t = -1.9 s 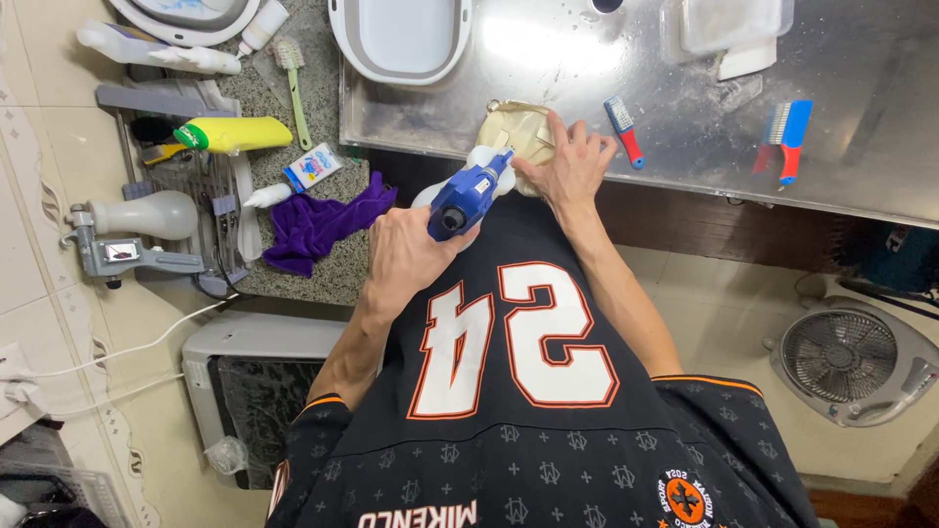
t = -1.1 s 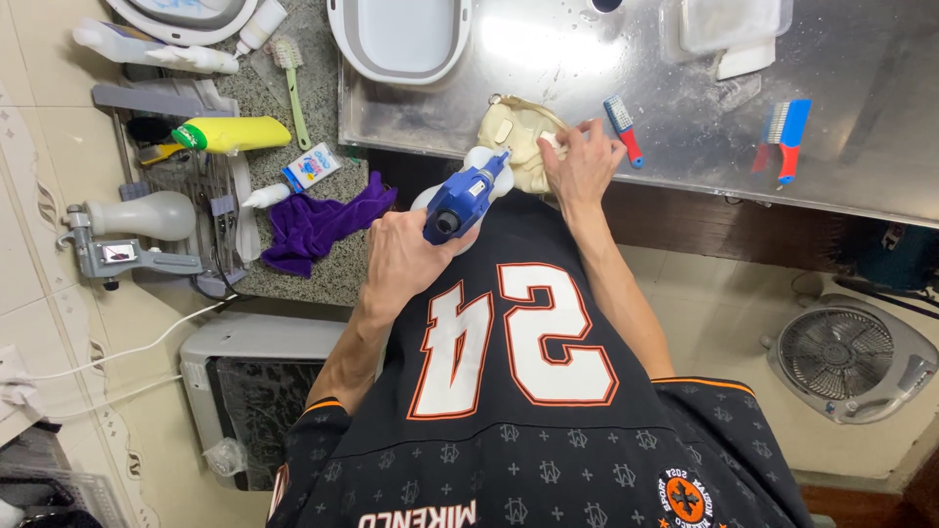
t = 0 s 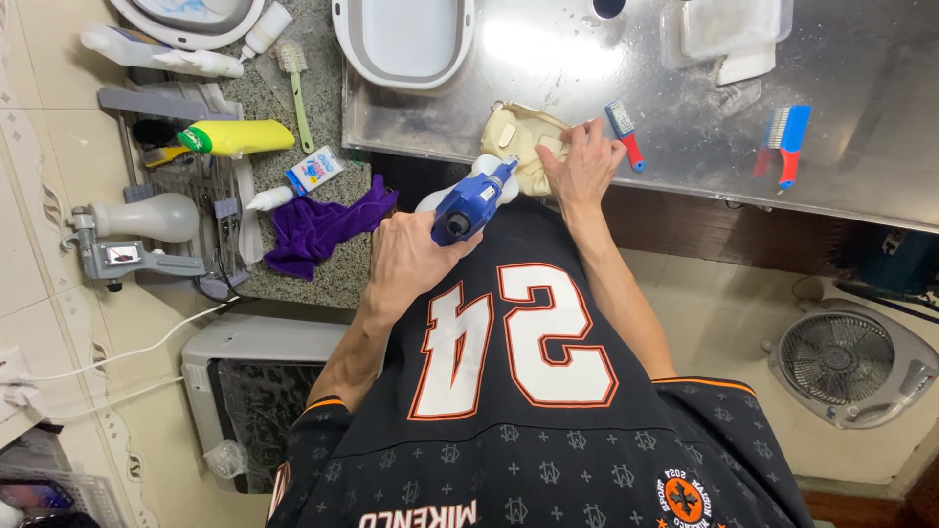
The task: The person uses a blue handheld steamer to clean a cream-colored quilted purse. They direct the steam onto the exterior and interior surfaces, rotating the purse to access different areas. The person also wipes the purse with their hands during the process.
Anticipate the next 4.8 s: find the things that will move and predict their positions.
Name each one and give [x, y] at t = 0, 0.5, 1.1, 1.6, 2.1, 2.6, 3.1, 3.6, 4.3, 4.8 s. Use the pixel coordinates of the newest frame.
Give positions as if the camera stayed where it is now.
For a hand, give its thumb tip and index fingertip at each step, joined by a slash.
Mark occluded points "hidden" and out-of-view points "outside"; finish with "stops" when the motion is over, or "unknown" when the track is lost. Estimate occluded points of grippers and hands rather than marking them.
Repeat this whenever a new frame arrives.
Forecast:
blue handheld steamer gun with white tank: [471, 202] [465, 196] [459, 186] [475, 192] [469, 201] [460, 192] [473, 197] [493, 189] [497, 185] [498, 183]
cream quilted purse: [525, 144] [529, 143] [525, 137] [540, 138] [632, 103] [663, 64] [639, 113] [658, 139] [651, 148] [651, 150]
left hand: [479, 237]/[443, 232] [474, 230]/[444, 221] [471, 219]/[440, 209] [484, 225]/[456, 222] [481, 231]/[453, 229] [473, 221]/[450, 222] [486, 233]/[456, 239] [501, 230]/[473, 229] [497, 228]/[468, 216] [500, 223]/[470, 205]
right hand: [539, 151]/[565, 139] [541, 146]/[561, 114] [544, 138]/[540, 96] [576, 161]/[602, 146] [611, 146]/[647, 143] [698, 104]/[705, 73] [675, 54]/[662, 37] [679, 72]/[667, 80] [675, 83]/[661, 90] [677, 85]/[661, 93]

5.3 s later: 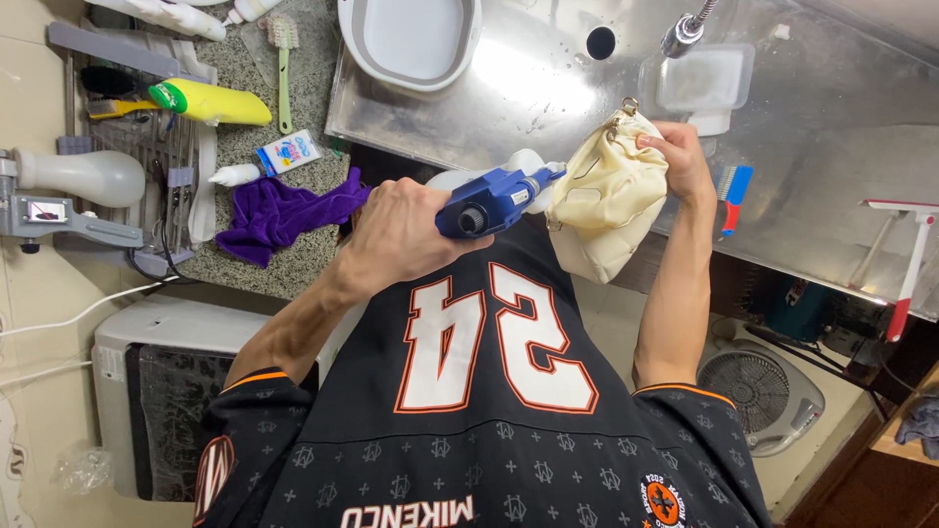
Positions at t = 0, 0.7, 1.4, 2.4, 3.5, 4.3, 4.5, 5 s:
blue handheld steamer gun with white tank: [496, 201] [447, 204] [316, 215] [266, 271] [235, 278] stops
cream quilted purse: [606, 194] [589, 119] [584, 135] [596, 137] [554, 124] [537, 161] [530, 184] [538, 195]
left hand: [485, 241]/[460, 216] [454, 240]/[424, 243] [349, 236]/[352, 225] [283, 258]/[281, 271] [525, 116]/[540, 99] [515, 140]/[539, 70] [568, 146]/[569, 96] [579, 126]/[561, 120]
right hand: [642, 139]/[632, 142] [597, 173]/[624, 160] [549, 190]/[567, 177] [564, 185]/[586, 173] [564, 150]/[573, 161] [580, 171]/[561, 169] [573, 179]/[557, 183] [591, 182]/[564, 166]

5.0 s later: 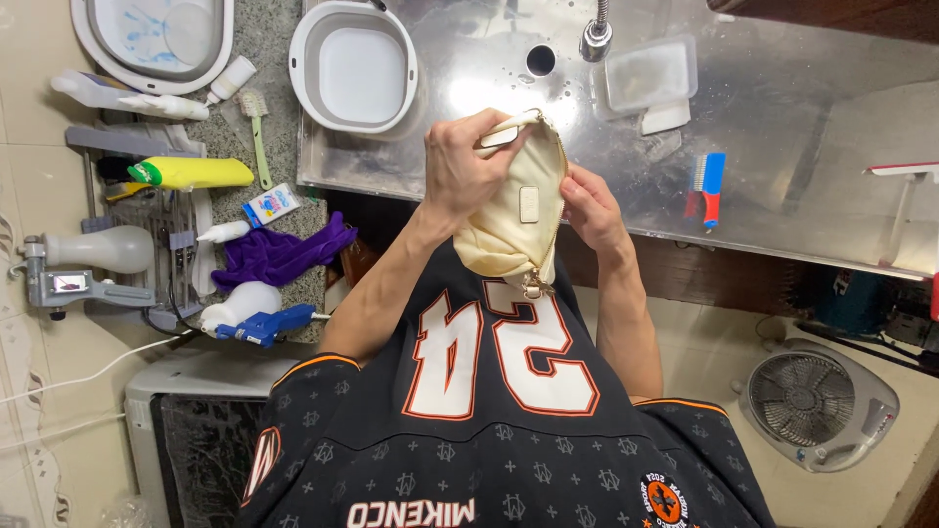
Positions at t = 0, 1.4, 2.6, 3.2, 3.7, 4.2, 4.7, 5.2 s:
cream quilted purse: [514, 201] [546, 245] [556, 258] [518, 235] [531, 241] [529, 161] [508, 149] [534, 169]
left hand: [530, 129]/[514, 127] [525, 163]/[534, 157] [533, 187]/[532, 178] [491, 156]/[509, 174] [492, 168]/[520, 178] [484, 177]/[507, 187] [459, 132]/[484, 135] [531, 218]/[523, 183]
right hand: [566, 182]/[540, 172] [588, 170]/[552, 174] [600, 181]/[554, 176] [583, 175]/[559, 195] [583, 174]/[557, 190] [566, 238]/[603, 210] [545, 221]/[555, 215] [548, 205]/[557, 206]

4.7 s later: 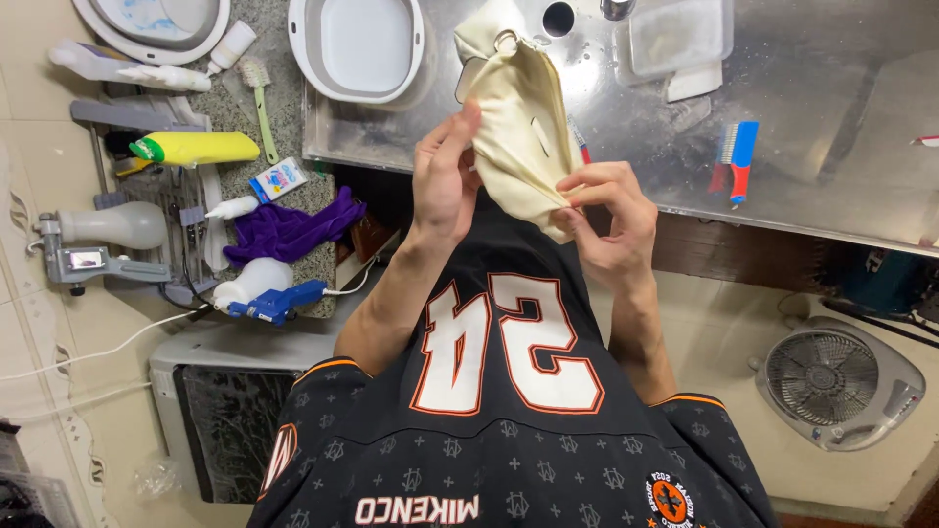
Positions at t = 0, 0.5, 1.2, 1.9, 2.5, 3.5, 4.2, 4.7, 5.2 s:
cream quilted purse: [518, 129] [546, 152] [543, 173] [548, 194] [549, 193] [544, 186] [530, 176] [555, 167] [564, 151]
left hand: [463, 111]/[492, 112] [541, 207]/[533, 169] [485, 109]/[480, 81] [505, 133]/[528, 147] [509, 125]/[530, 143] [486, 134]/[495, 137] [385, 191]/[387, 184] [310, 275]/[301, 281] [306, 297]/[308, 294]
right hand: [557, 209]/[568, 203] [561, 191]/[570, 190] [620, 159]/[623, 169] [636, 156]/[620, 160] [619, 130]/[595, 140] [614, 153]/[617, 165] [592, 125]/[574, 140] [625, 120]/[594, 121] [643, 100]/[598, 104]

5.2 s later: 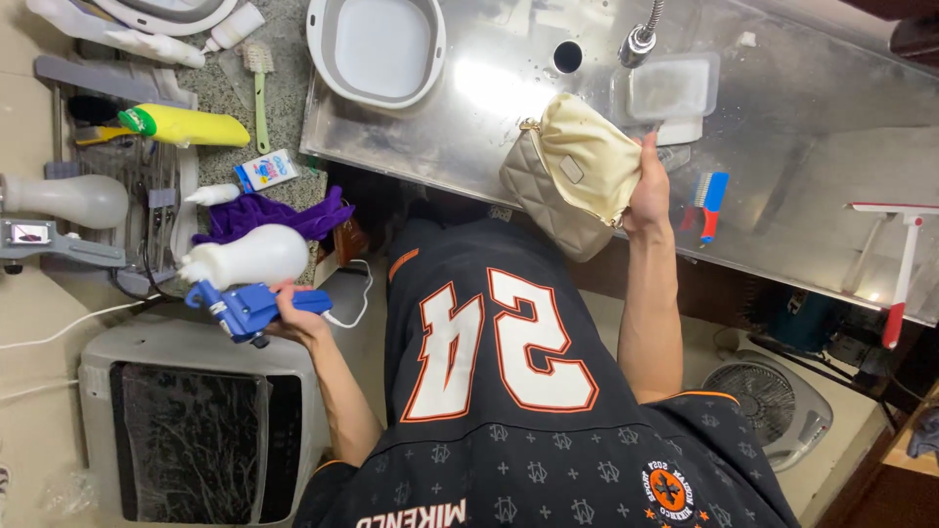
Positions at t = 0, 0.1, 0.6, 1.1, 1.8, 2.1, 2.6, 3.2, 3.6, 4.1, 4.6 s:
blue handheld steamer gun with white tank: [249, 289] [281, 265] [500, 214] [509, 211] [514, 215] [516, 215] stops
cream quilted purse: [572, 173] [575, 167] [593, 163] [601, 164] [591, 174] stops
left hand: [280, 291]/[281, 287] [320, 276]/[317, 269] [500, 239]/[475, 239] [502, 245]/[485, 242] stops
right hand: [651, 137]/[609, 135] [652, 133]/[612, 131] [639, 131]/[629, 148] [655, 130]/[632, 132] [658, 136]/[618, 117] [655, 139]/[614, 121] stops

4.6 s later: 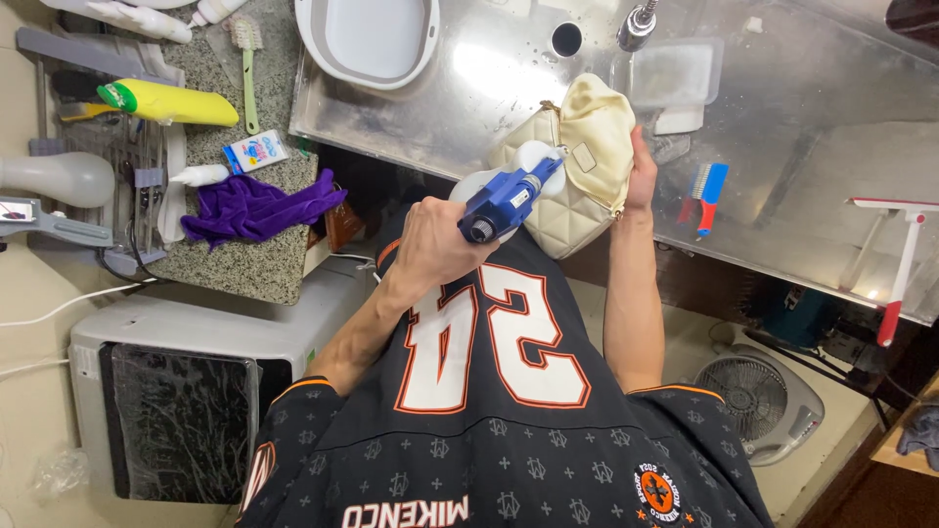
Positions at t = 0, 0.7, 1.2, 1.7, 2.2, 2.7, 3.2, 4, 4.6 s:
blue handheld steamer gun with white tank: [505, 199] [488, 188] [489, 194] [487, 203] [484, 201] [491, 204] [480, 207] [450, 224] [456, 225]
cream quilted purse: [578, 166] [577, 166] [577, 165] [575, 168] [566, 168] stops
left hand: [493, 234]/[470, 236] [477, 224]/[457, 225] [477, 230]/[456, 231] [475, 242]/[457, 240] [473, 239]/[451, 237] [479, 240]/[461, 232] [465, 241]/[447, 233] [429, 266]/[409, 251] [434, 265]/[415, 252]
right hand: [642, 126]/[601, 107] [641, 130]/[602, 112] [616, 146]/[612, 160] [587, 162]/[603, 177] [574, 176]/[591, 170] [578, 172]/[587, 158] [587, 170]/[589, 158] [594, 171]/[590, 159] [597, 170]/[591, 159]

